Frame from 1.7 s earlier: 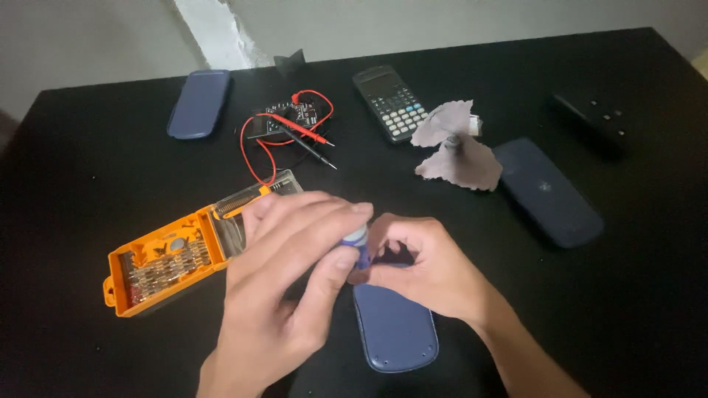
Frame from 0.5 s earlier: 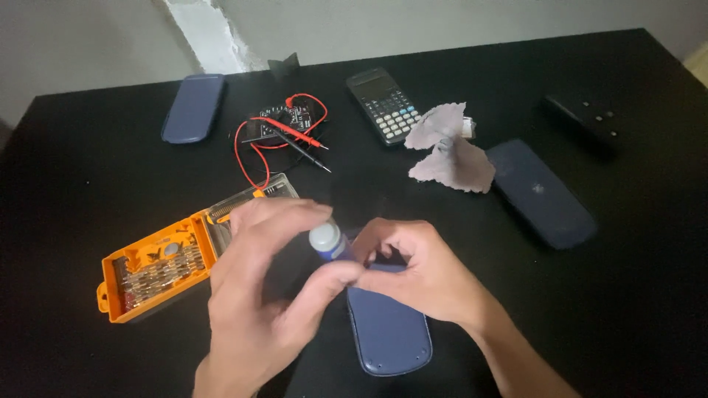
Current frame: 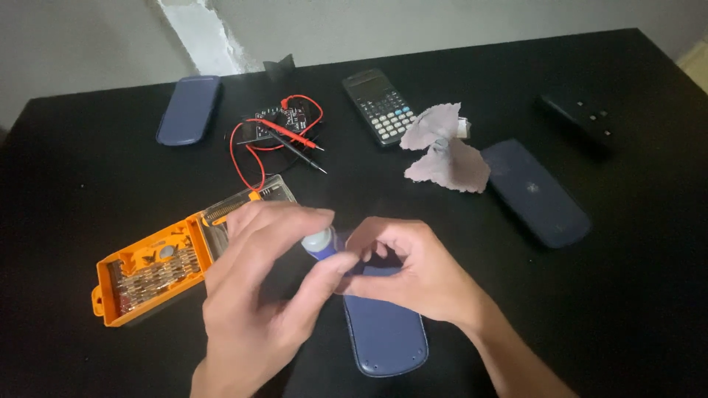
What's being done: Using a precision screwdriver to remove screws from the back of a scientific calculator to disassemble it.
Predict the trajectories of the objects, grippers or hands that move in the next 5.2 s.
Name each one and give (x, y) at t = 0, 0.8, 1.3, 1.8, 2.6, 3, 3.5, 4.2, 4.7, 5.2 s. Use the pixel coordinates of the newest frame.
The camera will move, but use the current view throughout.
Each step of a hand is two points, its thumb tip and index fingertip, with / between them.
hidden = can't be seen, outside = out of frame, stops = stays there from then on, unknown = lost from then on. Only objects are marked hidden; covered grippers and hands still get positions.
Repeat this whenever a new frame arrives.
blue and grey precision screwdriver: (326, 250) (330, 250) (340, 250) (337, 254) (336, 250) (328, 251) (340, 248) (339, 248) stops
left hand: (350, 255)/(330, 226) (351, 263)/(326, 232) (327, 258)/(342, 225) (351, 278)/(328, 232) (345, 272)/(329, 213) (351, 261)/(331, 223) (338, 261)/(339, 222) (336, 263)/(338, 211) (363, 274)/(330, 233) (341, 260)/(339, 225)

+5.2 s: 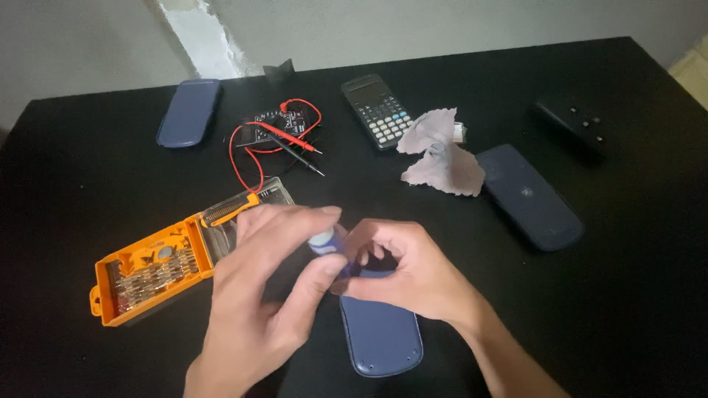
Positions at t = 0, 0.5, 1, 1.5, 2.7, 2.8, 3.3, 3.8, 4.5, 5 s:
blue and grey precision screwdriver: (332, 248) (327, 251) (318, 254) (323, 247) (327, 248) (330, 249) (323, 253) (322, 252) (324, 246) (323, 246)
left hand: (338, 260)/(336, 226) (329, 274)/(319, 207) (346, 274)/(301, 240) (338, 258)/(321, 227) (338, 268)/(321, 214) (336, 262)/(331, 222) (347, 276)/(313, 226) (351, 281)/(316, 230) (352, 277)/(308, 225) (352, 272)/(313, 220)

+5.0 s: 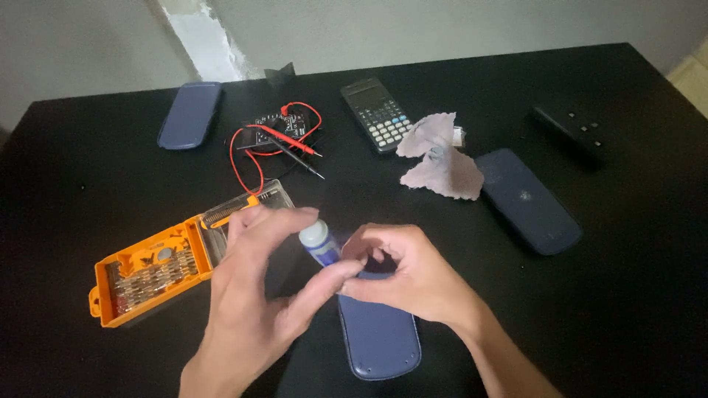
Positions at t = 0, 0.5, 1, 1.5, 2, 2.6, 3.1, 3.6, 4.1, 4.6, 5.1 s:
blue and grey precision screwdriver: (324, 248) (326, 251) (326, 251) (327, 246) (325, 246) (307, 233) (228, 194) (254, 198) (259, 199) (259, 198) (237, 194)
left hand: (353, 274)/(314, 222) (343, 267)/(329, 225) (333, 271)/(325, 219) (339, 266)/(319, 219) (338, 266)/(319, 217) (313, 251)/(267, 200) (207, 182)/(170, 172) (237, 187)/(206, 176) (246, 189)/(214, 178) (248, 188)/(216, 178) (222, 183)/(189, 175)
right hand: (341, 284)/(347, 274) (340, 287)/(340, 274) (336, 284)/(340, 275) (337, 283)/(339, 274) (337, 281)/(339, 272) (341, 274)/(347, 262) (418, 192)/(373, 211) (397, 212)/(349, 212) (371, 229)/(337, 226) (365, 229)/(336, 227) (387, 213)/(344, 203)

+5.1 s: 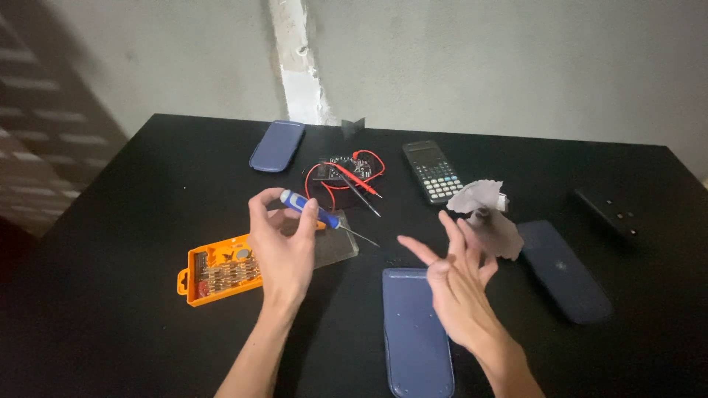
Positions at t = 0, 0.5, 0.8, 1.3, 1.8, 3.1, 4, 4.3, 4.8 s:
blue and grey precision screwdriver: (321, 214) (336, 218) (357, 230) (365, 234) (370, 235) (378, 242) (407, 258) stops
blue-backed calculator with screw holes: (416, 331) (416, 331) (416, 331) (416, 331) (416, 331) (416, 331) (431, 347) (431, 348) (438, 348)
left hand: (313, 204)/(288, 193) (329, 205)/(302, 188) (364, 232)/(343, 202) (372, 239)/(349, 204) (380, 244)/(355, 208) (387, 250)/(368, 215) (410, 272)/(413, 237) (411, 272)/(412, 234) (411, 269)/(407, 231)
right hand: (441, 252)/(398, 239) (429, 283)/(422, 273) (434, 297)/(429, 291) (415, 281)/(409, 276) (415, 286)/(402, 281) (412, 297)/(407, 306) (394, 291)/(396, 280) stops

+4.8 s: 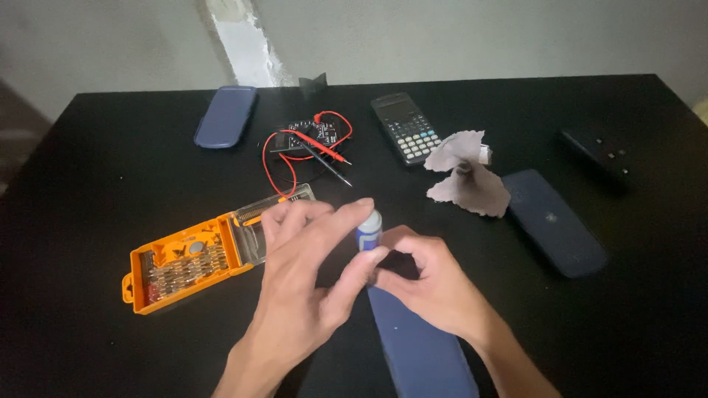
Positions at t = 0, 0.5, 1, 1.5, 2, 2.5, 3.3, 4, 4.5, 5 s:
blue and grey precision screwdriver: (370, 238) (369, 238) (365, 242) (363, 243) (352, 240) (354, 241) (352, 243) (353, 242) (352, 245) (343, 242)
left hand: (379, 252)/(370, 207) (380, 252)/(369, 209) (379, 253)/(360, 198) (369, 249)/(374, 219) (349, 254)/(359, 194) (368, 250)/(348, 221) (375, 259)/(345, 220) (366, 254)/(351, 207) (378, 261)/(342, 228) (371, 254)/(337, 223)
right hand: (366, 271)/(365, 261) (364, 272)/(372, 266) (363, 272)/(372, 274) (355, 278)/(358, 266) stops

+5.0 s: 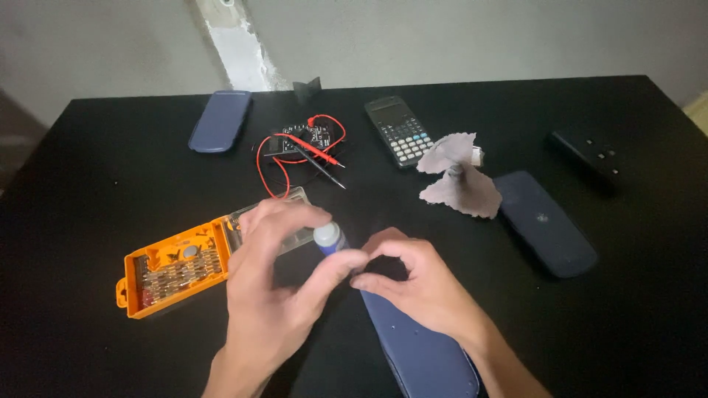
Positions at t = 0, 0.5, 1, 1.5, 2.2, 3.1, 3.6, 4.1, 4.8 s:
blue and grey precision screwdriver: (334, 244) (344, 245) (346, 246) (350, 239) (352, 244) (342, 254) (338, 248) stops
left hand: (362, 256)/(328, 225) (352, 253)/(337, 226) (341, 252)/(350, 227) (327, 250)/(345, 216) (343, 257)/(357, 210) (366, 273)/(327, 231) (359, 258)/(337, 231) (351, 257)/(348, 226) (352, 258)/(336, 227)

